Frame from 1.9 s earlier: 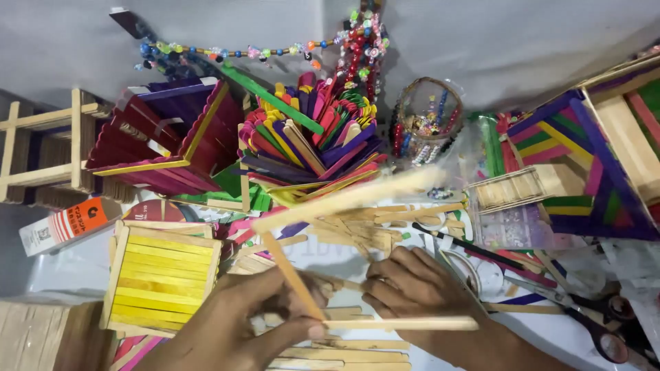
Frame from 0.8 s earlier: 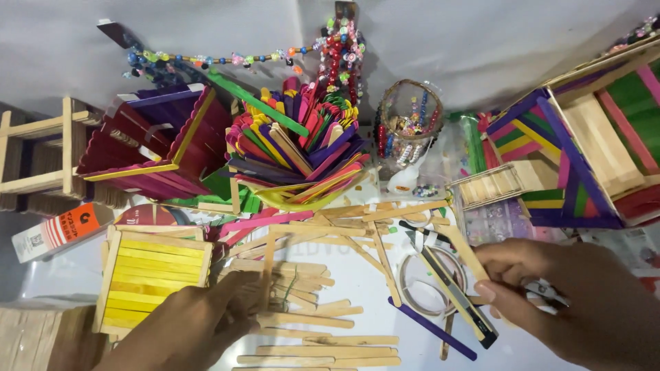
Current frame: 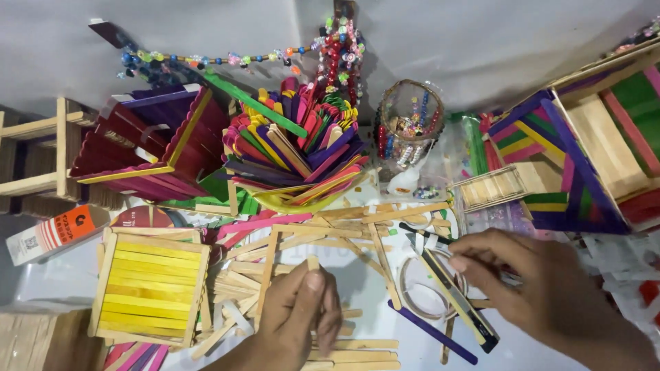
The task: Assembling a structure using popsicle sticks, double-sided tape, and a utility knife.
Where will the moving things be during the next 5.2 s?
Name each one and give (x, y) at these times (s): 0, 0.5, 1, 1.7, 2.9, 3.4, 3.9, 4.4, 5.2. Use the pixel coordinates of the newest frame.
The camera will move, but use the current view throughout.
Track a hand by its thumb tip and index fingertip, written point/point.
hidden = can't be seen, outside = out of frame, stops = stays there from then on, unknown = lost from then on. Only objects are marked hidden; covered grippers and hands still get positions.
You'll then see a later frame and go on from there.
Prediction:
plain wooden popsicle stick: (313, 276) (338, 274) (351, 286) (351, 289) (344, 269) (347, 280) (358, 284) (359, 285) (364, 284)
roll of white double-sided tape: (432, 285) (432, 285) (451, 269) (393, 251) (384, 237) (397, 254) (408, 252) (402, 255) (401, 269)
left hand: (313, 276)/(331, 317) (342, 271)/(353, 302) (354, 282)/(373, 308) (392, 296)/(357, 306) (349, 271)/(363, 273) (357, 280)/(360, 264) (375, 281)/(384, 276) (377, 279)/(385, 281) (378, 281)/(383, 293)
right hand: (457, 265)/(453, 255) (474, 263)/(468, 262) (475, 280)/(480, 272) (435, 295)/(433, 230) (401, 278)/(390, 268) (402, 276)/(388, 267) (399, 274)/(386, 266) (395, 278)/(381, 263) (408, 294)/(384, 261)

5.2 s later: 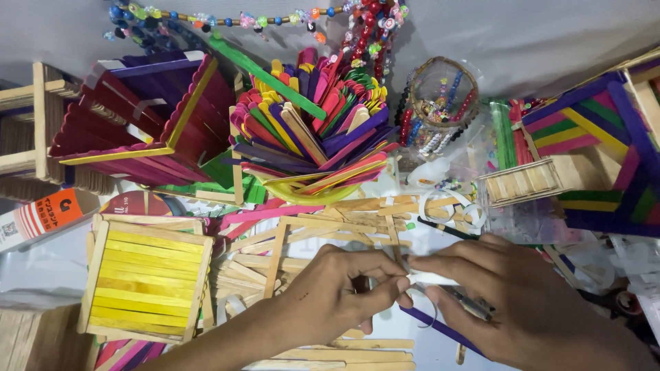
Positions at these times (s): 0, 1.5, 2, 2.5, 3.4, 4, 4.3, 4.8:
plain wooden popsicle stick: (387, 285) (391, 284) (391, 285) (379, 295) (376, 289) (376, 254) (398, 281) (411, 335)
roll of white double-sided tape: (441, 276) (446, 273) (445, 273) (443, 281) (452, 274) (458, 269) (444, 263) (446, 298)
left hand: (404, 285)/(408, 297) (405, 284)/(406, 288) (406, 284)/(407, 290) (406, 292)/(409, 292) (398, 286)/(403, 280) (380, 257)/(391, 254) (403, 279)/(407, 283) (421, 326)/(427, 336)
right hand: (434, 297)/(408, 261) (424, 285)/(421, 276) (421, 285)/(421, 276) (419, 292)/(414, 277) (417, 290)/(416, 278) (445, 289)/(445, 297) (433, 285)/(425, 262) (426, 321)/(433, 331)

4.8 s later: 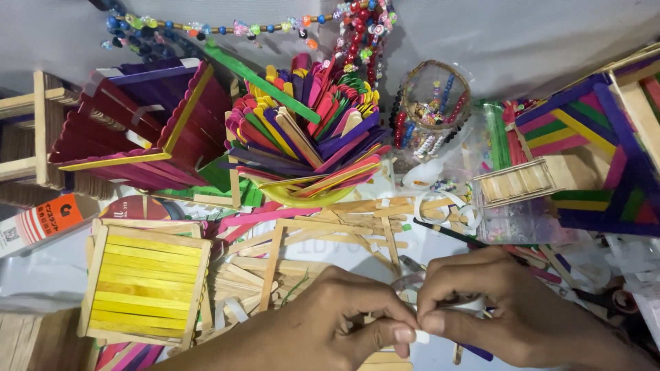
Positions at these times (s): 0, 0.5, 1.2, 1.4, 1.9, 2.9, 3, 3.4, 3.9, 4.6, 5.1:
plain wooden popsicle stick: (404, 333) (404, 333) (387, 281) (366, 253) (394, 251) (399, 281) (401, 280) (395, 277) (401, 289) stops
roll of white double-sided tape: (438, 297) (437, 292) (430, 248) (426, 254) (460, 242) (453, 244) (452, 248) (449, 250) (444, 256) (442, 262) (441, 264)
left hand: (414, 325)/(420, 334) (414, 326)/(412, 342) (389, 285)/(405, 260) (367, 260)/(381, 240) (334, 243)/(327, 239) (402, 285)/(403, 279) (398, 283)/(401, 279) (391, 279)/(395, 274) (398, 293)/(402, 285) (397, 293)/(403, 289) (398, 295)/(405, 290)
right hand: (418, 319)/(426, 329) (406, 317)/(419, 312) (439, 265)/(426, 253) (414, 279)/(411, 245) (453, 258)/(469, 240) (458, 283)/(428, 269) (444, 288)/(419, 234) (448, 287)/(431, 263) (441, 291)/(430, 273) (435, 287)/(429, 280) (433, 290)/(430, 282)

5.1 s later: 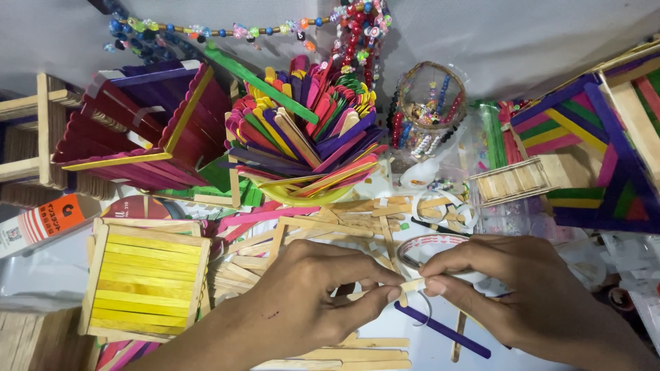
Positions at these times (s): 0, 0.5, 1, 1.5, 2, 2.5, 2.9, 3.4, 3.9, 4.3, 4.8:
plain wooden popsicle stick: (397, 290) (388, 291) (393, 283) (397, 275) (397, 288) (390, 262) (379, 275) (377, 271) (423, 278) (418, 269) (421, 273)
roll of white double-sided tape: (437, 261) (447, 274) (459, 267) (450, 267) (440, 267) (427, 253) (421, 246) (431, 244) stops
left hand: (395, 291)/(402, 286) (395, 291)/(400, 287) (420, 277)/(422, 276) (420, 279)/(418, 279) (419, 296)/(425, 298) (418, 256)/(417, 274) (408, 277)/(432, 275) (425, 276)/(428, 279) (432, 283)/(436, 294) (418, 278)/(419, 269) (420, 269)/(415, 292)
right hand: (430, 287)/(427, 279) (419, 285)/(418, 277) (439, 280)/(432, 261) (438, 277)/(433, 268) (444, 287)/(445, 281) (433, 268)/(440, 262) (405, 288)/(373, 278) (413, 269)/(419, 240) (443, 278)/(443, 270) (427, 270)/(421, 255) (423, 278)/(413, 251)

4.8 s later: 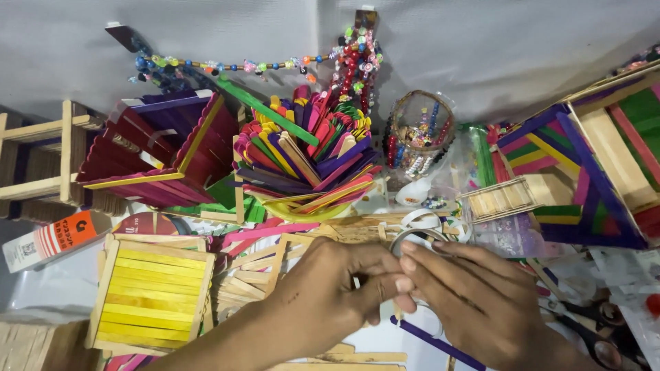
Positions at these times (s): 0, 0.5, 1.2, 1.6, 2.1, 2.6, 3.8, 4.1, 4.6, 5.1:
plain wooden popsicle stick: (413, 286) (416, 290) (422, 293) (424, 296) (424, 296) (405, 314) (428, 300) (429, 304) (398, 296) (314, 234)
yellow and black utility knife: (460, 324) (460, 324) (460, 324) (460, 324) (460, 324) (460, 324) (460, 324) (460, 324) (460, 324) (481, 315)
left hand: (412, 281)/(407, 303) (421, 291)/(429, 297) (421, 296)/(433, 297) (428, 298)/(433, 308) (428, 298)/(430, 311) (431, 295)/(433, 297) (425, 301)/(429, 297) (427, 298)/(430, 301) (390, 266)/(395, 265) (311, 191)/(338, 175)
right hand: (415, 290)/(405, 264) (434, 294)/(422, 278) (440, 294)/(427, 276) (435, 292)/(419, 267) (444, 295)/(425, 271) (437, 287)/(421, 261) (446, 293)/(430, 292) (439, 295)/(447, 278) (431, 281)/(434, 277) (465, 301)/(456, 284)

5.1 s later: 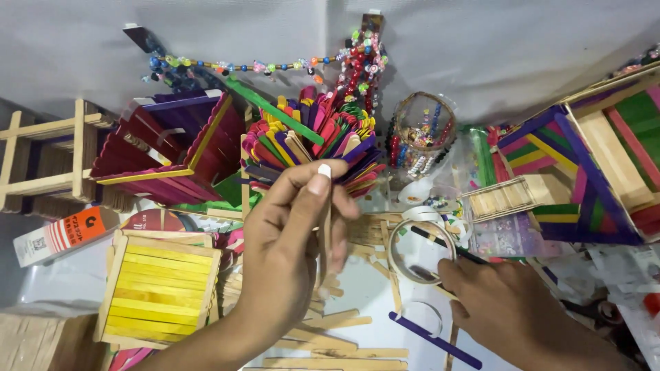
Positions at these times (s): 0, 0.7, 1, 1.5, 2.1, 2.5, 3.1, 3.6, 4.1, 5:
plain wooden popsicle stick: (324, 227) (379, 237) (392, 240) (408, 290) (374, 305) (387, 314) (380, 297) (380, 288) stops
yellow and black utility knife: (484, 308) (506, 296) (513, 291) (471, 290) (451, 289) (503, 296) (476, 293) (479, 293) (476, 290) (471, 289)
left hand: (322, 185)/(347, 170) (350, 202)/(342, 193) (364, 210)/(355, 207) (406, 300)/(406, 304) (371, 266)/(379, 261) (389, 290)/(386, 285) (385, 274)/(389, 271) (376, 266)/(382, 264) (377, 263)/(386, 268) (379, 265)/(389, 267)
right hand: (467, 299)/(458, 281) (449, 310)/(442, 271) (453, 283)/(444, 296) (421, 287)/(415, 283) (439, 246)/(416, 237) (457, 269)/(416, 269) (414, 269)/(410, 261) (410, 273)/(414, 259) (411, 269)/(410, 255) (408, 267)/(411, 257)

